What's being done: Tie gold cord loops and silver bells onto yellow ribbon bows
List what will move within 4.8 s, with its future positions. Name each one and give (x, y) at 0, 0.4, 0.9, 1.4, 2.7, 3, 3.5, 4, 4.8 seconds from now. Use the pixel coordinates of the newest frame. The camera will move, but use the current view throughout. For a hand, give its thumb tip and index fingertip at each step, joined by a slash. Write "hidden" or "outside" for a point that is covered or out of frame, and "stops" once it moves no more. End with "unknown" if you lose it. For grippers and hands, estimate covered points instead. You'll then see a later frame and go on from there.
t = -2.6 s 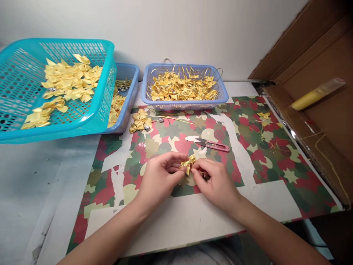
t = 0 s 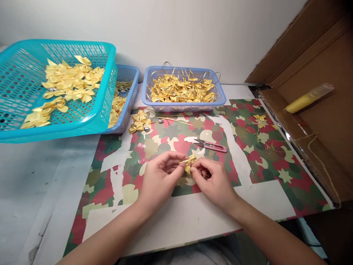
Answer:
left hand: (187, 163)/(186, 160) (189, 161)/(185, 159) (188, 158)/(182, 158) (186, 165)/(186, 166) (188, 161)/(186, 168) (190, 162)/(186, 169) (189, 162)/(187, 168) (190, 161)/(186, 169) (190, 162)/(185, 171)

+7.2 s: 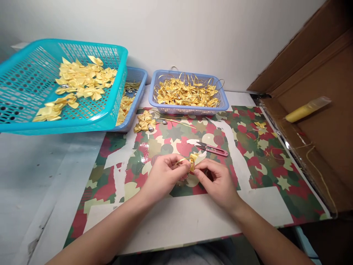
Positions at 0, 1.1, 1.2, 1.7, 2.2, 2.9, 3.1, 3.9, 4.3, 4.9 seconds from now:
yellow ribbon bow with gold cord loop: (192, 161) (195, 163) (195, 162) (188, 158) (184, 163) (188, 163) (187, 163) (176, 161) (171, 160) (176, 168)
sewing needle with thread: hidden hidden hidden (215, 160) (223, 136) (207, 131) (203, 143) hidden hidden hidden
left hand: (193, 164)/(188, 171) (184, 169)/(186, 177) (183, 168)/(185, 176) (176, 162)/(179, 168) (182, 167)/(180, 170) (181, 164)/(183, 164) (168, 169)/(189, 145) (187, 152)/(189, 165) (170, 142)/(176, 158) (176, 150)/(180, 168)
right hand: (195, 170)/(193, 174) (197, 165)/(192, 172) (198, 164)/(194, 171) (225, 149)/(224, 155) (236, 110)/(233, 116) (215, 108)/(215, 113) (210, 123)/(211, 127) (176, 144)/(177, 147) (180, 147)/(174, 154) (173, 145)/(172, 141)

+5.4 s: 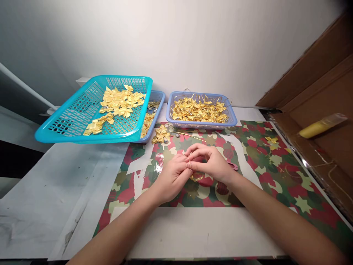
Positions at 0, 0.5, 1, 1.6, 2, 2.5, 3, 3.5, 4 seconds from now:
yellow ribbon bow with gold cord loop: (193, 177) (194, 177) (195, 172) (196, 166) (194, 166) (198, 168) (197, 169) (193, 165) (195, 165)
left hand: (193, 165)/(194, 180) (192, 168)/(199, 177) (195, 170)/(201, 172) (196, 172)/(196, 175) (195, 180)/(194, 178) (209, 161)/(207, 164) (209, 159)/(207, 162) (210, 146)/(208, 150) (217, 146)/(213, 152)
right hand: (187, 165)/(186, 164) (188, 166)/(186, 164) (189, 163)/(189, 166) (200, 159)/(201, 160) (212, 152)/(212, 154) (208, 154)/(207, 151) (199, 165)/(197, 165) (198, 167)/(196, 170) (197, 167)/(197, 165)

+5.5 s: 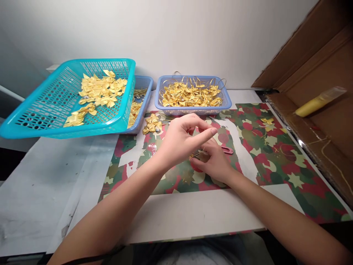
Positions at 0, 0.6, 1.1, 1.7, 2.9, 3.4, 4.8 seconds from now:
yellow ribbon bow with gold cord loop: (194, 155) (193, 158) hidden hidden (190, 163) (190, 165) (190, 153)
sewing needle with thread: hidden hidden hidden hidden hidden (185, 220) (190, 196)
left hand: (217, 130)/(212, 137) (212, 132)/(209, 139) (211, 142)/(210, 146) (215, 138)/(212, 145) (218, 195)/(227, 192) (191, 155)/(180, 163) (186, 159)/(183, 169)
right hand: (194, 157)/(190, 153) (195, 165)/(202, 170) (195, 159)/(195, 167) (193, 156)/(194, 165) (195, 153)/(198, 165) (195, 158)/(190, 162) (196, 159)/(194, 160)

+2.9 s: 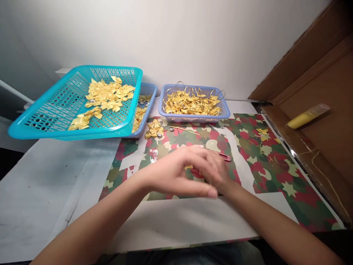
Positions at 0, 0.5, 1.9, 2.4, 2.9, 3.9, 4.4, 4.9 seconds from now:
yellow ribbon bow with gold cord loop: (190, 169) (191, 170) (192, 159) (194, 159) (193, 163) (193, 163) (188, 162) (187, 159)
pink thread snips: (224, 157) (224, 157) (224, 157) (224, 157) (224, 157) (224, 157) (215, 151) (212, 160)
sewing needle with thread: hidden (186, 226) (191, 201) (190, 202) (190, 202) (190, 202) (189, 202) (189, 199)
left hand: (219, 200)/(227, 196) (192, 161)/(181, 168) (187, 165)/(185, 175) (192, 167)/(187, 175) (189, 164)/(185, 174) (190, 164)/(182, 178) (185, 160)/(180, 172) (185, 158)/(179, 173)
right hand: (196, 159)/(198, 171) (196, 164)/(191, 168) (197, 165)/(195, 165) (199, 162)/(201, 172) (199, 163)/(202, 173) (197, 163)/(202, 175) (212, 154)/(220, 150) (216, 159)/(215, 164)

